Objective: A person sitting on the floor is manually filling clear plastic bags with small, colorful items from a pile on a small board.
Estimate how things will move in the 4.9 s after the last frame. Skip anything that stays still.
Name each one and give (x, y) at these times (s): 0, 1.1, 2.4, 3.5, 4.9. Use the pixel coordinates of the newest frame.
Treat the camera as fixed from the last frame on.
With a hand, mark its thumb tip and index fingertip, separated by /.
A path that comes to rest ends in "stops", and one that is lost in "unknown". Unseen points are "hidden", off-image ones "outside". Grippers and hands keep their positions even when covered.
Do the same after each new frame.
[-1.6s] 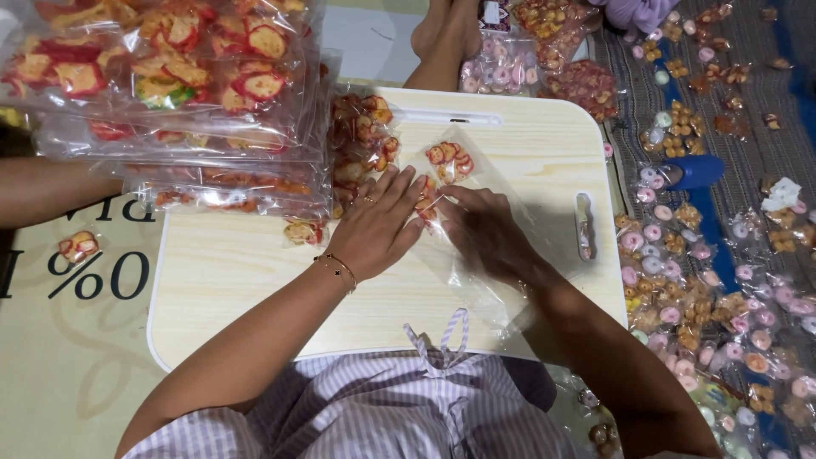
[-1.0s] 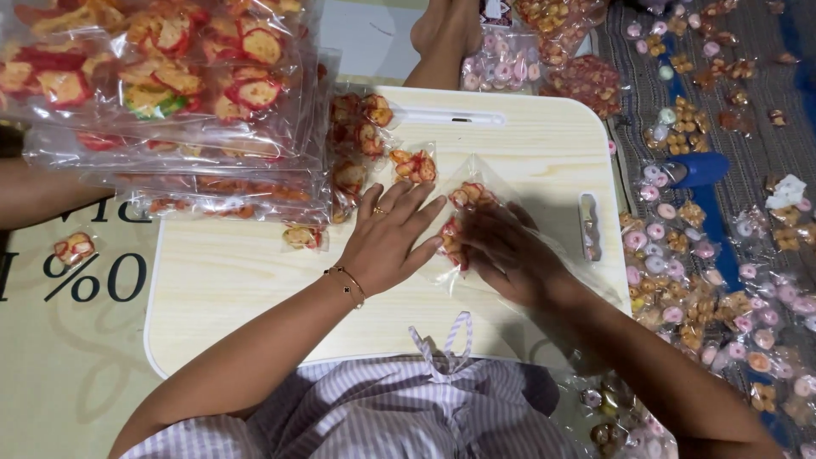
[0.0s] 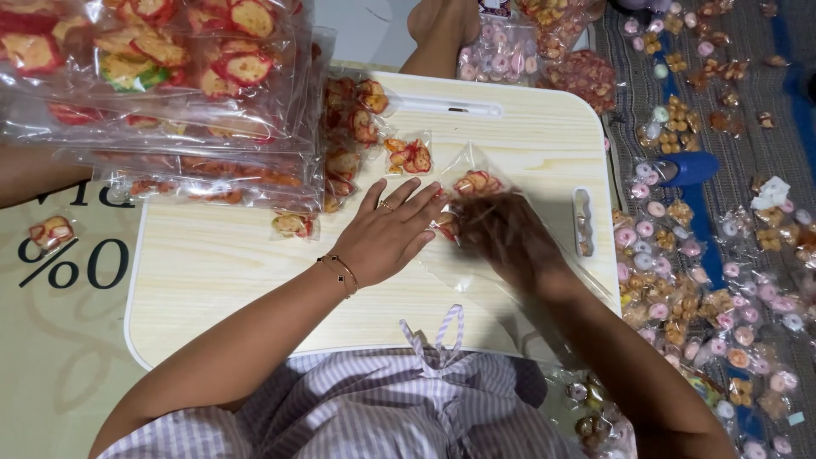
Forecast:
clear plastic bag: (513, 247) (509, 245) (514, 238) (511, 235) (501, 226)
small packet of red-edged crackers: (478, 185) (468, 175) (477, 165) (468, 169) (463, 165)
small packet of red-edged crackers: (450, 222) (446, 209) (450, 185) (445, 192) (439, 194)
right hand: (503, 207)/(483, 198) (481, 247)/(483, 199) (493, 272)/(477, 222) (405, 114)/(399, 87) (497, 191)/(497, 196)

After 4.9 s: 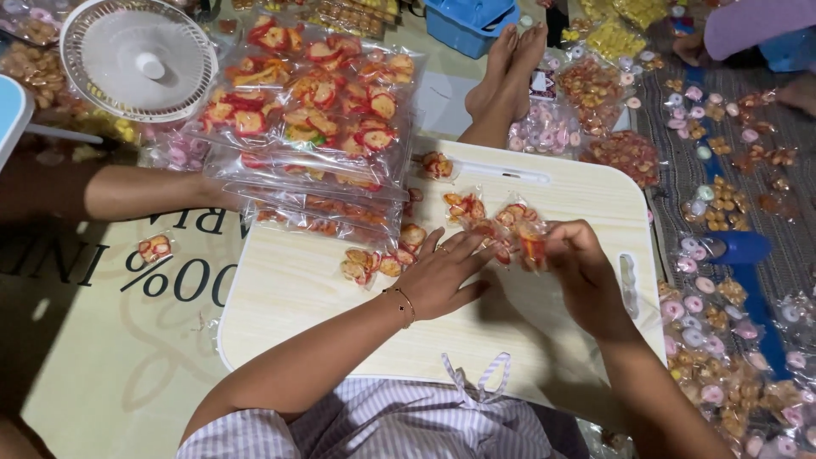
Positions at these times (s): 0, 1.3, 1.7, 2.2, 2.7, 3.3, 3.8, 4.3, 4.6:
small packet of orange and red crackers: (532, 246) (549, 243) (508, 275) (491, 274) (495, 278) (502, 273) stops
left hand: (484, 286)/(496, 248) (471, 278)/(488, 268) (499, 303)/(489, 275) (493, 290)/(480, 277) (491, 285)/(477, 279) stops
right hand: (549, 242)/(548, 247) (555, 253)/(586, 216) (506, 292)/(509, 252) (508, 285)/(518, 295) (501, 296)/(540, 310) (498, 298)/(527, 310) (497, 293)/(499, 274) (497, 293)/(500, 266) (496, 288)/(496, 271)

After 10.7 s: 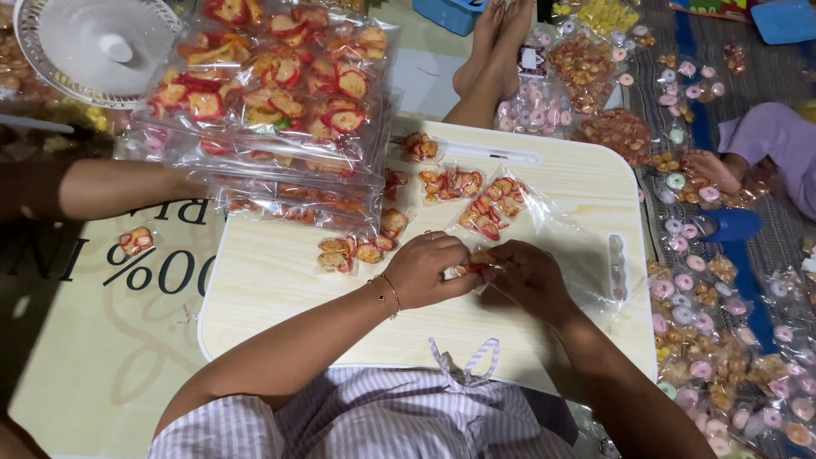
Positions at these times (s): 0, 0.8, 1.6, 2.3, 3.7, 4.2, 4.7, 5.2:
left hand: (480, 278)/(461, 267) (476, 277)/(463, 264) (468, 268)/(453, 266) (472, 273)/(469, 250) (476, 276)/(459, 261) (475, 275)/(459, 262) (473, 279)/(463, 265) (472, 276)/(451, 266)

